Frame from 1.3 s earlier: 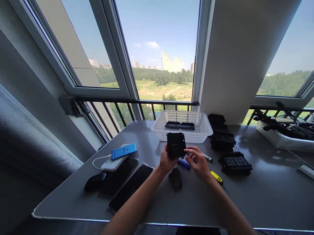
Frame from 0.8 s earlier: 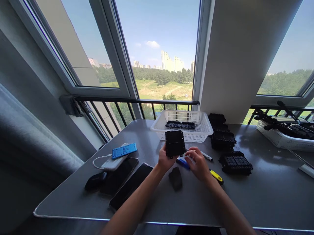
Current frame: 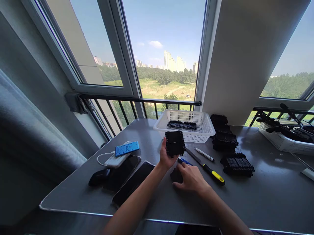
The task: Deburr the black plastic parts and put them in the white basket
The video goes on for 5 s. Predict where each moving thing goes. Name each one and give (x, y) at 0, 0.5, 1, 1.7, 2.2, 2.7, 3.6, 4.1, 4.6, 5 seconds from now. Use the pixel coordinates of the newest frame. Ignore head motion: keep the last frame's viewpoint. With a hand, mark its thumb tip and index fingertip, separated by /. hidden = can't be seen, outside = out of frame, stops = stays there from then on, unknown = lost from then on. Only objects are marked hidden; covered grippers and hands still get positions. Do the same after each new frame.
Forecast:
black plastic part: (175, 144) (174, 144) (179, 146) (182, 149) (182, 149) (187, 155) stops
dark gray sandpaper piece: (177, 177) (196, 153) (193, 151) (193, 150) (201, 152) (204, 152) (206, 152) (201, 153) (207, 153) (202, 154)
left hand: (166, 139)/(175, 137) (166, 138)/(177, 136) (172, 139)/(186, 140) (175, 141)/(187, 143) (176, 141)/(188, 145) (181, 145)/(192, 153) (180, 144)/(192, 149) (181, 144)/(192, 145) (181, 145)/(193, 149) (181, 144)/(193, 146)
right hand: (175, 185)/(176, 173) (197, 150)/(196, 147) (192, 157)/(194, 141) (194, 153)/(192, 144) (203, 148)/(198, 151) (201, 148)/(202, 151) (202, 148)/(201, 149) (199, 149)/(199, 152) (202, 149)/(202, 151) (198, 152)/(197, 154)

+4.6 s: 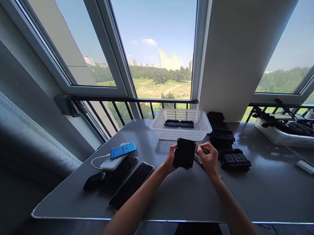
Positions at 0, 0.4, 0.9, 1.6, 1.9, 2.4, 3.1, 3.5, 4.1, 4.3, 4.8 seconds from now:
black plastic part: (184, 153) (183, 152) (176, 146) (176, 147) (180, 150) (186, 154) (182, 141) (180, 119) (182, 117) (184, 119) (189, 124)
dark gray sandpaper piece: (203, 151) (198, 153) (191, 157) (193, 155) (194, 154) (200, 151) (190, 143) (191, 125) (189, 125) (188, 126) (197, 118)
left hand: (177, 144)/(190, 147) (177, 143)/(189, 145) (168, 139)/(180, 141) (168, 139)/(181, 140) (173, 141)/(186, 145) (181, 145)/(191, 143) (175, 132)/(188, 131) (171, 113)/(183, 111) (173, 109)/(186, 109) (175, 110)/(187, 109) (183, 115)/(195, 116)
right hand: (198, 147)/(198, 149) (194, 150)/(194, 152) (187, 158)/(188, 159) (189, 156)/(190, 158) (190, 153)/(191, 155) (196, 149)/(194, 146) (189, 141)/(186, 143) (186, 125)/(184, 125) (187, 125)/(184, 127) (189, 125)/(187, 126) (192, 115)/(191, 114)

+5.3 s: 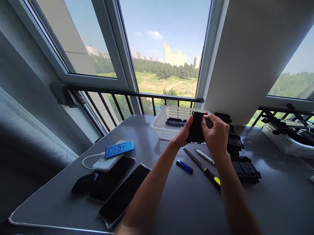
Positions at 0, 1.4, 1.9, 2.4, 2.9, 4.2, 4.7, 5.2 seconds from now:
black plastic part: (197, 127) (196, 127) (197, 126) (197, 127) (196, 126) (190, 122) stops
dark gray sandpaper piece: (209, 123) (199, 127) (199, 128) (200, 129) (205, 129) (196, 128) (192, 132) (206, 128)
left hand: (191, 116)/(204, 118) (190, 116)/(202, 118) (188, 115)/(200, 120) (190, 115)/(202, 119) (188, 114)/(200, 116) (179, 111)/(194, 112) stops
right hand: (203, 120)/(199, 119) (195, 125)/(192, 126) (194, 127)/(191, 125) (195, 129)/(191, 127) (201, 129)/(198, 128) (191, 127)/(187, 125) (188, 133)/(185, 134) (198, 130)/(194, 128)

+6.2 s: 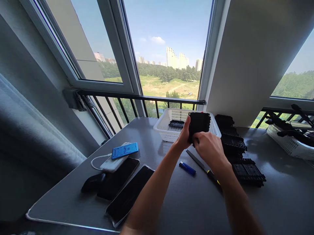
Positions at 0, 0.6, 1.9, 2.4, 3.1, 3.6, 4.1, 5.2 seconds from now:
black plastic part: (199, 126) (194, 124) (195, 125) (204, 132) (194, 123) (201, 129) (192, 125) (193, 126)
dark gray sandpaper piece: (195, 140) (202, 136) (211, 128) (210, 127) (204, 132) (202, 131) (202, 132) (202, 126)
left hand: (189, 115)/(201, 114) (183, 113)/(196, 111) (185, 115)/(197, 114) (195, 121)/(210, 124) (182, 114)/(198, 113) (191, 118)/(205, 120) (182, 114)/(196, 111) (189, 115)/(197, 113)
right hand: (195, 138)/(192, 142) (200, 135)/(197, 132) (203, 129)/(202, 127) (204, 124)/(204, 125) (198, 133)/(199, 133) (198, 129)/(196, 129) (198, 134)/(196, 133) (199, 128)/(194, 126)

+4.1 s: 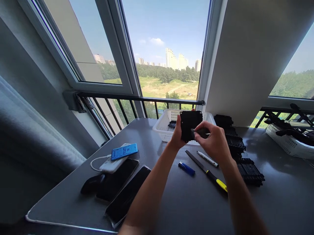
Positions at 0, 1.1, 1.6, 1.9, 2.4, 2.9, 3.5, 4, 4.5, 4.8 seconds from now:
black plastic part: (191, 125) (192, 126) (193, 126) (186, 124) (193, 127) (195, 129) (195, 129) (185, 125) (196, 131) (195, 131)
dark gray sandpaper piece: (200, 133) (200, 126) (191, 136) (202, 128) (210, 124) (214, 124) (216, 125) (202, 135) (216, 122) (208, 125)
left hand: (180, 115)/(195, 111) (187, 115)/(196, 113) (187, 114)/(198, 117) (180, 112)/(191, 118) (197, 121)/(194, 118) (199, 122)/(195, 118) (199, 124)/(195, 118) (189, 117)/(186, 115) (197, 121)/(196, 120) (196, 120)/(195, 120)
right hand: (196, 134)/(195, 134) (197, 129)/(193, 126) (192, 137)/(187, 138) (198, 132)/(195, 129) (206, 123)/(206, 121) (208, 121)/(209, 120) (207, 121)/(210, 121) (198, 135)/(199, 135) (211, 119)/(211, 117) (205, 126)/(201, 120)

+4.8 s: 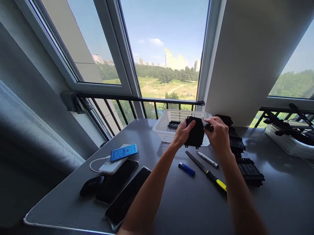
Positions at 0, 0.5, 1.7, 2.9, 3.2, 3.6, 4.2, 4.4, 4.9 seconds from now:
black plastic part: (194, 132) (184, 126) (194, 131) (196, 134) (191, 130) (194, 132) (193, 132) (189, 128) (194, 119)
dark gray sandpaper piece: (208, 126) (196, 143) (201, 128) (197, 130) (193, 143) (207, 126) (194, 139) (194, 145) (211, 123)
left hand: (196, 121)/(195, 121) (183, 116)/(183, 118) (191, 118)/(192, 122) (189, 117)/(199, 125) (178, 115)/(191, 121) (183, 116)/(197, 123) (183, 116)/(195, 126) (181, 117)/(186, 121) (188, 121)/(186, 121)
right hand: (204, 126)/(201, 120) (198, 145)/(191, 144) (201, 129)/(194, 123) (200, 132)/(190, 127) (196, 145)/(186, 146) (206, 127)/(201, 119) (198, 140)/(187, 137) (197, 146)/(187, 146) (208, 123)/(211, 120)

